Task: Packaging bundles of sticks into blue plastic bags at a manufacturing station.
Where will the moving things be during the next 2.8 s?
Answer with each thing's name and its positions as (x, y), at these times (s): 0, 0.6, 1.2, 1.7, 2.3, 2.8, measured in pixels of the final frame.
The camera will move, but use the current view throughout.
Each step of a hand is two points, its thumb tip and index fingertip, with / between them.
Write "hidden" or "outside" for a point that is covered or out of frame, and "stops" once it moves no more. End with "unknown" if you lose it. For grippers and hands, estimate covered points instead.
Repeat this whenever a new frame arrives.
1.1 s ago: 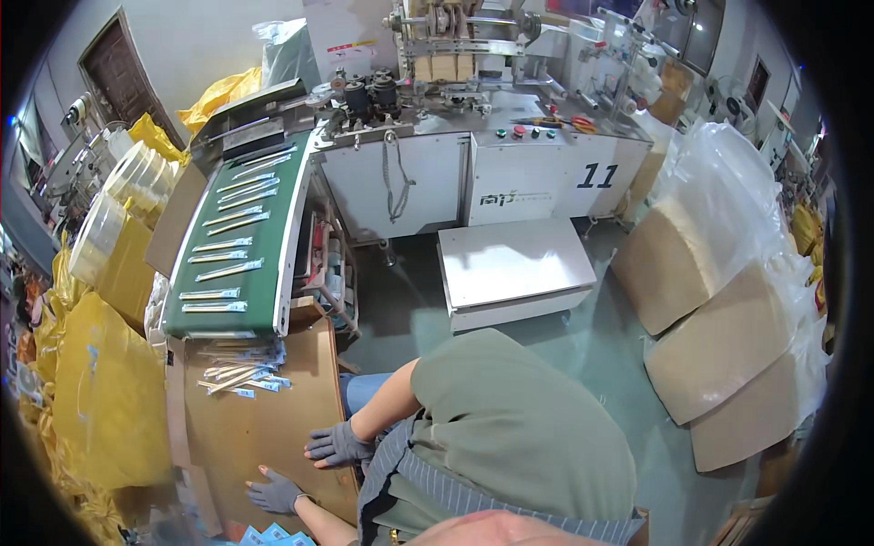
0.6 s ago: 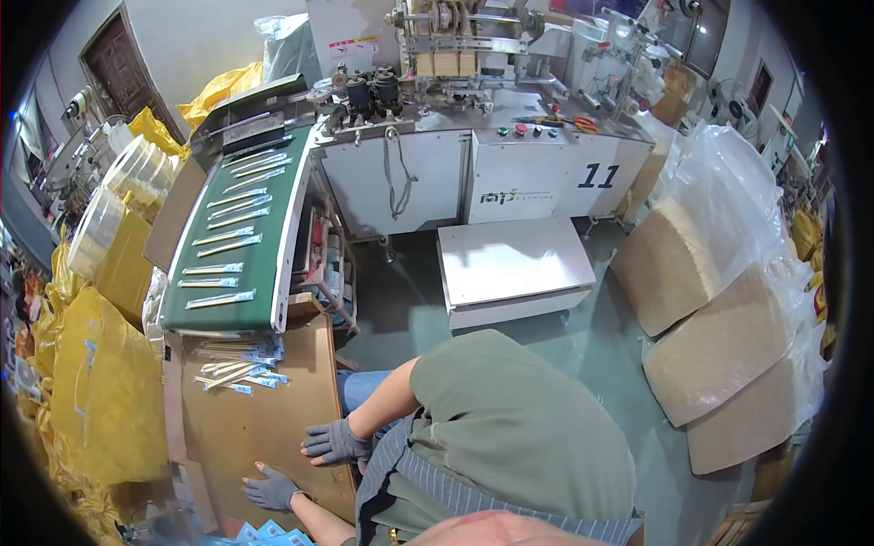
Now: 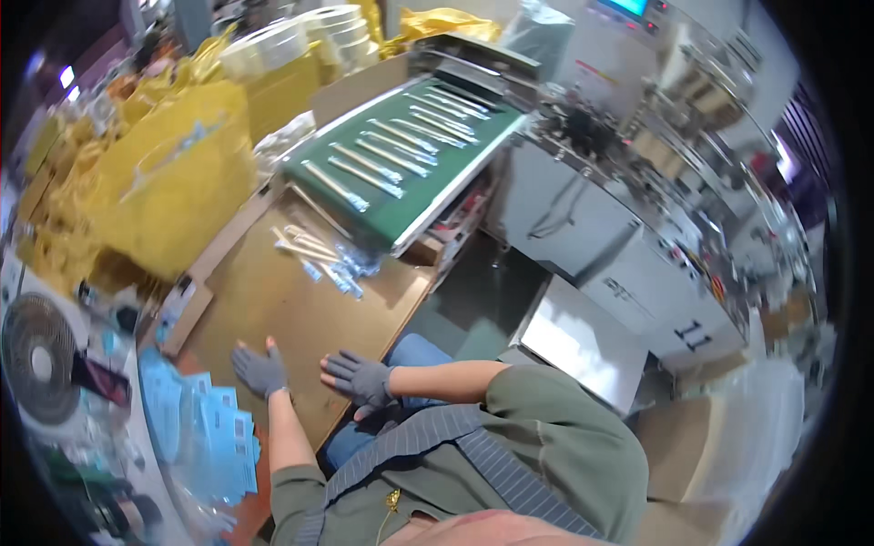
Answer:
pile of wrapped chopsticks: (322, 257) (311, 256) (278, 317) stops
left hand: (263, 345)/(233, 349) (273, 346)/(246, 344) (268, 326)/(254, 329) (254, 304)/(231, 313) (261, 331)/(240, 331) (264, 329)/(243, 330)
right hand: (359, 422)/(323, 374) (298, 268)/(308, 222) (333, 311)/(334, 295) (349, 338)/(348, 311) stops

